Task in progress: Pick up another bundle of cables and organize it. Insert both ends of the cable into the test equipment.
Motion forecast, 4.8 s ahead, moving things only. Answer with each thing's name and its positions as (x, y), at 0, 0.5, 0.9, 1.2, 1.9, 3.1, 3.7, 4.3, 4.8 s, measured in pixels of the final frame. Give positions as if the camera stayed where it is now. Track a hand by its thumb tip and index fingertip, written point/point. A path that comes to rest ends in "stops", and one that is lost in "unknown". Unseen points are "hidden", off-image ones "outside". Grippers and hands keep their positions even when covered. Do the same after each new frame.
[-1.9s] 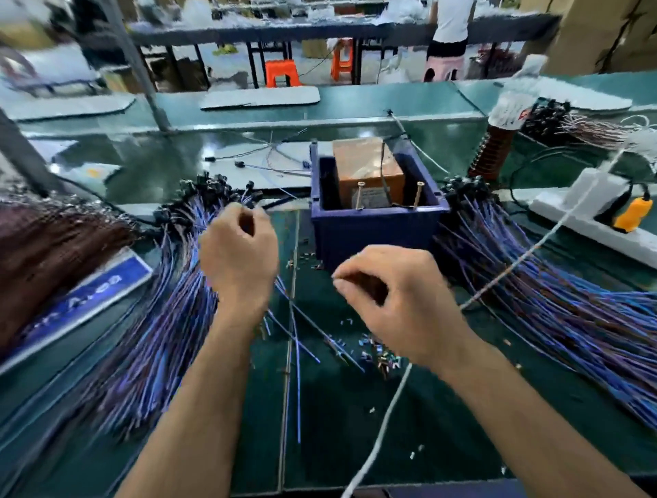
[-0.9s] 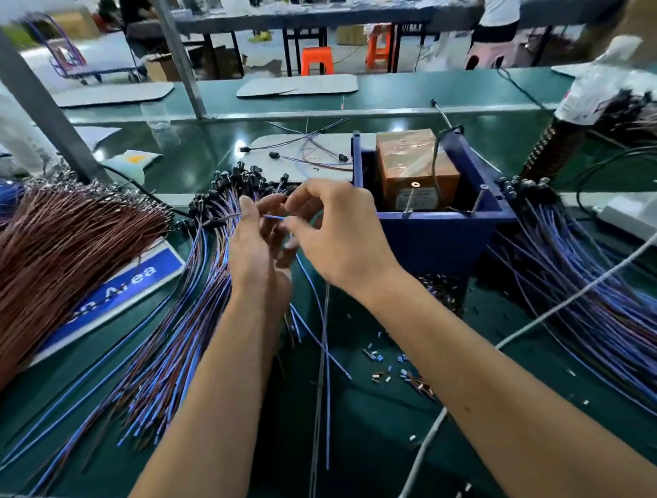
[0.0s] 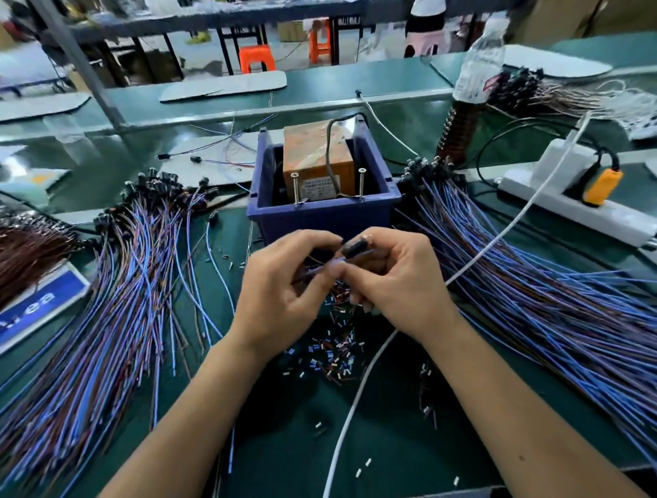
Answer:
blue and brown cable with bulb socket: (320, 268) (308, 250) (302, 246) (312, 253) (300, 233) (241, 245) (220, 253) (655, 288) (549, 210)
left hand: (335, 256)/(336, 244) (316, 248)/(318, 262) (311, 252)/(307, 274) (316, 259)/(313, 276) (306, 239)/(308, 257) (271, 236)/(284, 216) (248, 232)/(257, 211) (601, 245)/(621, 261) (528, 175)/(549, 170)
right hand: (332, 268)/(344, 265) (353, 245)/(355, 246) (374, 224)/(370, 231) (366, 230)/(363, 237) (322, 267)/(318, 262) (384, 222)/(374, 207) (390, 217)/(381, 202) outside (570, 237)/(578, 195)

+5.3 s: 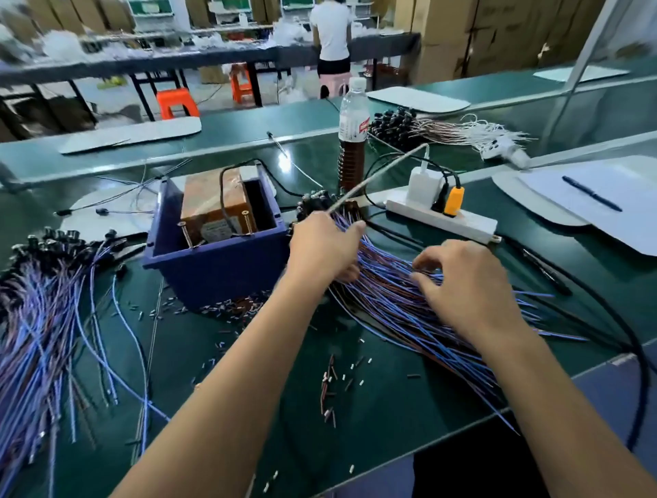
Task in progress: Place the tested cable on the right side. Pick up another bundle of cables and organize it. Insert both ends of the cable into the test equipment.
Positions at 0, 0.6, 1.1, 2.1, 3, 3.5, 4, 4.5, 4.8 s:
blue and brown cable with bulb socket: hidden hidden hidden (49, 337) (53, 318) (219, 325) (181, 317) (156, 312) (141, 308)
left hand: (361, 224)/(349, 250) (117, 298)/(82, 307) (104, 309)/(84, 302) outside outside (233, 306)/(227, 298) (207, 300)/(203, 314) (178, 298)/(176, 317) (192, 288)/(194, 309)
right hand: (409, 272)/(413, 265) (119, 368)/(125, 367) (126, 353)/(119, 353) (61, 334)/(59, 355) (198, 300)/(190, 313) (226, 285)/(223, 291) (229, 279)/(245, 298) (267, 246)/(271, 271) (222, 287)/(220, 280)

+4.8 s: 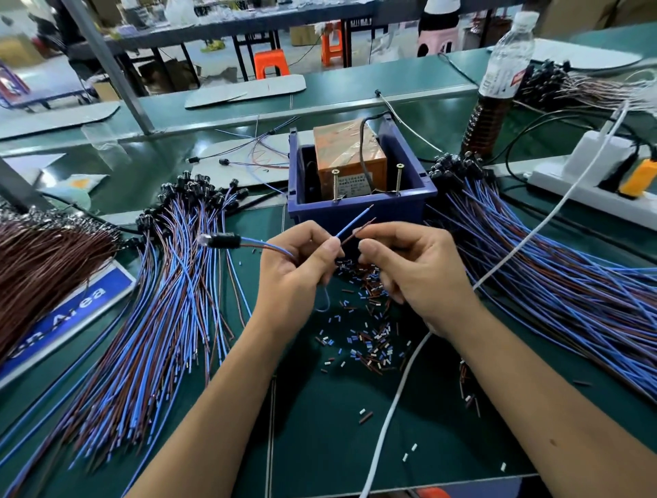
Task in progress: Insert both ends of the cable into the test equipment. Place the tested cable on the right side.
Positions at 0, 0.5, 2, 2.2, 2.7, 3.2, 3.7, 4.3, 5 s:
blue and brown cable with bulb socket: (287, 254) (284, 269) (277, 271) (344, 243) outside (566, 199) hidden hidden hidden
left hand: (335, 240)/(335, 262) (320, 224)/(314, 197) (312, 229)/(317, 212) (397, 215)/(410, 201) outside (529, 168)/(542, 167) (503, 179)/(496, 224) (227, 253)/(214, 246) (204, 240)/(179, 237)
right hand: (364, 244)/(360, 237) (401, 215)/(401, 218) (419, 206)/(425, 179) (462, 213)/(474, 202) outside (633, 228)/(631, 231) (607, 238)/(610, 236) (263, 319)/(269, 317) (268, 316)/(269, 314)

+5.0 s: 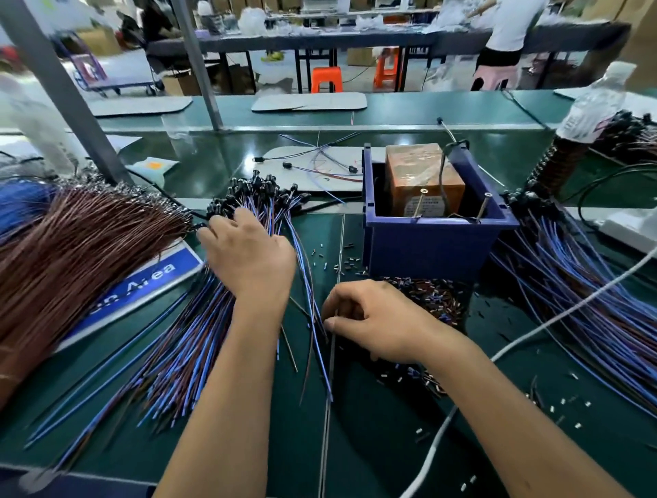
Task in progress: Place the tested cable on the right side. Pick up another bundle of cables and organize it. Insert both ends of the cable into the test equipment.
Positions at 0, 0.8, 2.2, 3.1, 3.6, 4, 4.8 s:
blue and brown cable with bulb socket: hidden (316, 276) (382, 288) (427, 297) (421, 297) (423, 294) (410, 290)
left hand: (272, 236)/(249, 229) (304, 211)/(302, 220) (401, 203)/(416, 225) (443, 268)/(438, 278) (442, 266)/(441, 278) (441, 266)/(438, 282) (434, 263)/(433, 281)
right hand: (326, 319)/(327, 317) (312, 288)/(312, 287) (436, 279)/(440, 292) (473, 268)/(468, 272) (469, 268)/(457, 275) (474, 265)/(468, 280) (480, 261)/(466, 269)

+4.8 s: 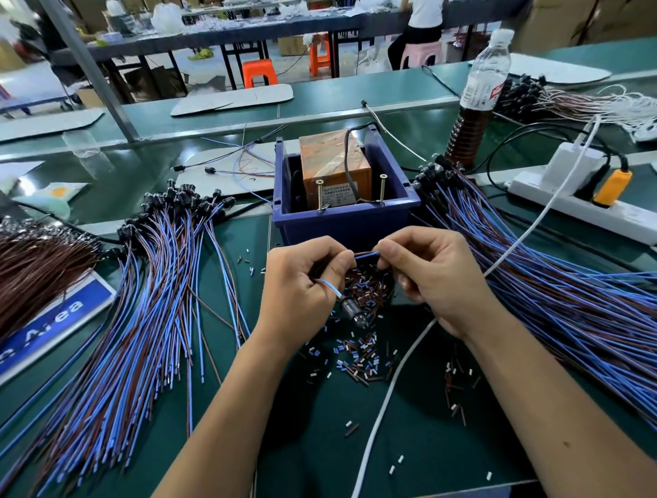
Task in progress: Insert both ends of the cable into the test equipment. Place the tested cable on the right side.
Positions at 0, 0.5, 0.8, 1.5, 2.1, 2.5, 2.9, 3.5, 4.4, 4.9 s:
blue and brown cable with bulb socket: (326, 283) (326, 278) (323, 293) (328, 301) (329, 303) (327, 301) (325, 299) outside (557, 212) hidden
left hand: (347, 252)/(349, 269) (337, 233)/(347, 242) (295, 226)/(305, 215) (297, 227)/(308, 216) (305, 226)/(314, 216) (294, 224)/(305, 212) (292, 225)/(304, 216) outside/(647, 279) (523, 172)/(518, 159) (503, 219)/(482, 189)
right hand: (385, 243)/(378, 253) (376, 239)/(365, 238) (399, 224)/(398, 219) (406, 211)/(401, 196) (403, 214)/(400, 196) (401, 215)/(400, 195) (414, 217)/(416, 194) outside (600, 241)/(613, 257) (530, 271)/(554, 275)

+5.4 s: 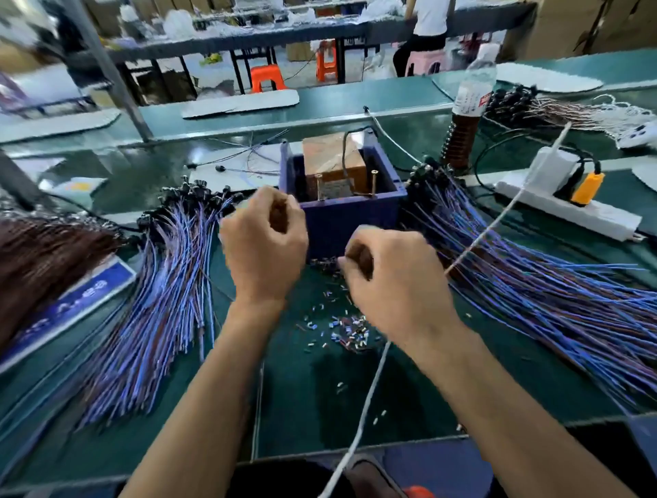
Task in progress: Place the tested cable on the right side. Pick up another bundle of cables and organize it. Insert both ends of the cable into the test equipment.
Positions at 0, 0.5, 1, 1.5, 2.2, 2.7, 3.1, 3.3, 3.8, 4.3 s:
blue and brown cable with bulb socket: hidden hidden (258, 273) (202, 247) (326, 249) (320, 252) (309, 249) (301, 246) (308, 263) (305, 261)
left hand: (286, 198)/(289, 211) (187, 267)/(188, 253) (193, 240)/(192, 238) (178, 211)/(188, 204) (331, 245)/(330, 242) (314, 258)/(325, 253) (315, 248)/(321, 253) (310, 247)/(313, 252) (313, 266)/(325, 259) (314, 254)/(321, 251)
right hand: (340, 257)/(351, 263) (241, 267)/(239, 268) (241, 207)/(239, 222) (242, 270)/(247, 276) (332, 251)/(329, 250) (337, 237)/(335, 246) (350, 226)/(346, 246) (354, 219)/(349, 238) (334, 248)/(335, 256) (333, 244)/(334, 253)

